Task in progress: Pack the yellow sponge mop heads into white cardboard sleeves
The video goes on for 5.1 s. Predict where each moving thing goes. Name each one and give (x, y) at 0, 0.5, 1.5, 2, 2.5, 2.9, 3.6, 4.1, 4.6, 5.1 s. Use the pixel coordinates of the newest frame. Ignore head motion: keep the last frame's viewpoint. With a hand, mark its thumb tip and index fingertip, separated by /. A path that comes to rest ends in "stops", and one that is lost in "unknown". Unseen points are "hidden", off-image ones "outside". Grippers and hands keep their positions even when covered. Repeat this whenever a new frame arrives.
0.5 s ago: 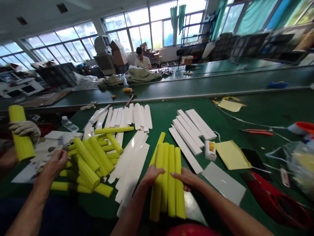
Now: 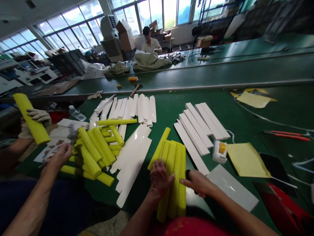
bundle of yellow sponge mop heads: (172, 179) (170, 174) (189, 216) stops
yellow sponge mop head: hidden hidden (132, 97) (163, 108) (172, 114) (165, 119) (217, 143) (204, 159) (207, 163) (217, 162)
white cardboard sleeve: (191, 148) (189, 148) (195, 173) (195, 179) (197, 172) (197, 169) (196, 171) (201, 170) (203, 171) (211, 165)
left hand: (170, 174)/(161, 160) (169, 176)/(167, 166) (146, 111)/(137, 106) (177, 120)/(161, 110) (181, 122)/(166, 112) (168, 119)/(158, 112) (209, 154)/(208, 142) (203, 154)/(204, 135) (207, 155)/(209, 143) (219, 154)/(216, 142)
right hand: (180, 174)/(190, 182) (178, 138)/(181, 135) (198, 181)/(186, 163) (196, 184)/(185, 165) (192, 183)/(181, 156) (194, 182)/(182, 157) (195, 173)/(188, 153) (202, 182)/(191, 161) (203, 182)/(195, 167) (223, 154)/(207, 146)

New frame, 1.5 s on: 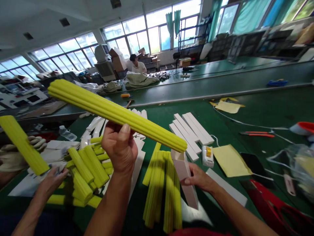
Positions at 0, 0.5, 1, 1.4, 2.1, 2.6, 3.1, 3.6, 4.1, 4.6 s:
yellow sponge mop head: (120, 116) (145, 121) (152, 125) (149, 130) (189, 144) (189, 162) (190, 165) (197, 162) hidden hidden
white cardboard sleeve: (185, 178) (185, 184) (186, 176) (187, 174) (186, 176) (190, 174) (190, 174) (195, 167) (195, 159) (193, 162)
left hand: (130, 124)/(124, 122) (155, 129)/(144, 122) (158, 130)/(148, 124) (150, 129)/(143, 125) (186, 154)/(183, 144) (180, 154)/(181, 140) (185, 155)/(188, 146) (194, 154)/(193, 145) (194, 162)/(194, 148) (189, 155)/(194, 145)
right hand: (186, 183)/(176, 169) (184, 186)/(175, 171) (181, 186)/(171, 163) (182, 185)/(172, 164) (183, 176)/(177, 159) (189, 183)/(179, 166) (190, 184)/(183, 171) (200, 154)/(190, 150) (205, 153)/(197, 149) (185, 160)/(190, 142)

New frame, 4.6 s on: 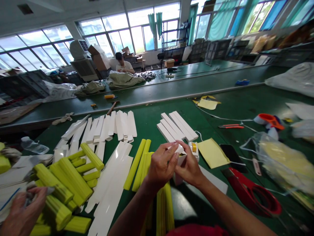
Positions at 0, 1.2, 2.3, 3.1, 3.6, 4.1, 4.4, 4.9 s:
white cardboard sleeve: (180, 161) (173, 154) (178, 162) (182, 161) (180, 166) (174, 161) (174, 153) (177, 149)
left hand: (176, 155)/(180, 145) (172, 152)/(176, 141) (173, 161)/(177, 148) (180, 161)/(182, 150) (178, 160)/(182, 150) (180, 154)/(186, 146) (179, 152)/(184, 145) (179, 152)/(175, 132)
right hand: (172, 160)/(176, 141) (171, 161)/(178, 144) (198, 149)/(197, 153) (197, 154)/(196, 156) (194, 156)/(193, 158) (195, 155)/(194, 155) (193, 154)/(193, 159) (181, 148)/(181, 149)

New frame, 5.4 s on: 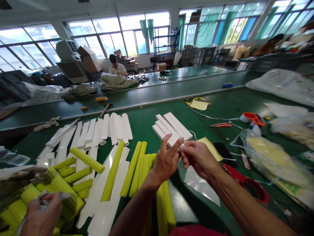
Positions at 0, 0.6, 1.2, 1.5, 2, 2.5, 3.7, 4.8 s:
white cardboard sleeve: (176, 149) (171, 144) (162, 143) (163, 136) (165, 123) stops
group of packed white boxes: (172, 128) (172, 128) (172, 128) (172, 124) (180, 119) stops
white cardboard sleeve: hidden hidden hidden hidden (130, 123) (127, 124) (190, 170) (188, 173)
left hand: (176, 152)/(182, 139) (169, 141)/(166, 129) (163, 140)/(160, 140) unknown
right hand: (178, 146)/(184, 147) (167, 156)/(170, 146) (166, 153)/(167, 142) (169, 157)/(168, 146) (171, 138)/(174, 130) (172, 165)/(171, 159) (186, 162)/(183, 157) (186, 176)/(178, 164)

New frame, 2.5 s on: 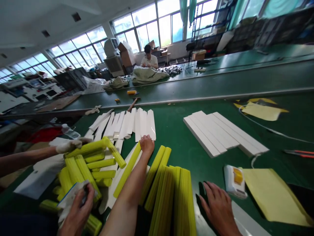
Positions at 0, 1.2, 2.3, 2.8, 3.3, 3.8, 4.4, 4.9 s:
white cardboard sleeve: (152, 125) outside outside outside outside outside outside outside
yellow sponge mop head: hidden hidden (168, 165) (188, 153) (211, 139) (194, 142) (190, 150) (181, 146)
left hand: (153, 139)/(150, 137) (190, 170)/(184, 163) (176, 171)/(151, 140) (223, 160)/(186, 136) (226, 122)/(195, 109) (190, 116)/(181, 121) (176, 129)/(177, 134) (171, 119)/(163, 123)
right hand: (204, 195)/(203, 185) (244, 226)/(233, 205) outside/(223, 215) outside/(213, 221) outside/(211, 206) outside/(209, 209) outside/(207, 210) outside/(214, 225)

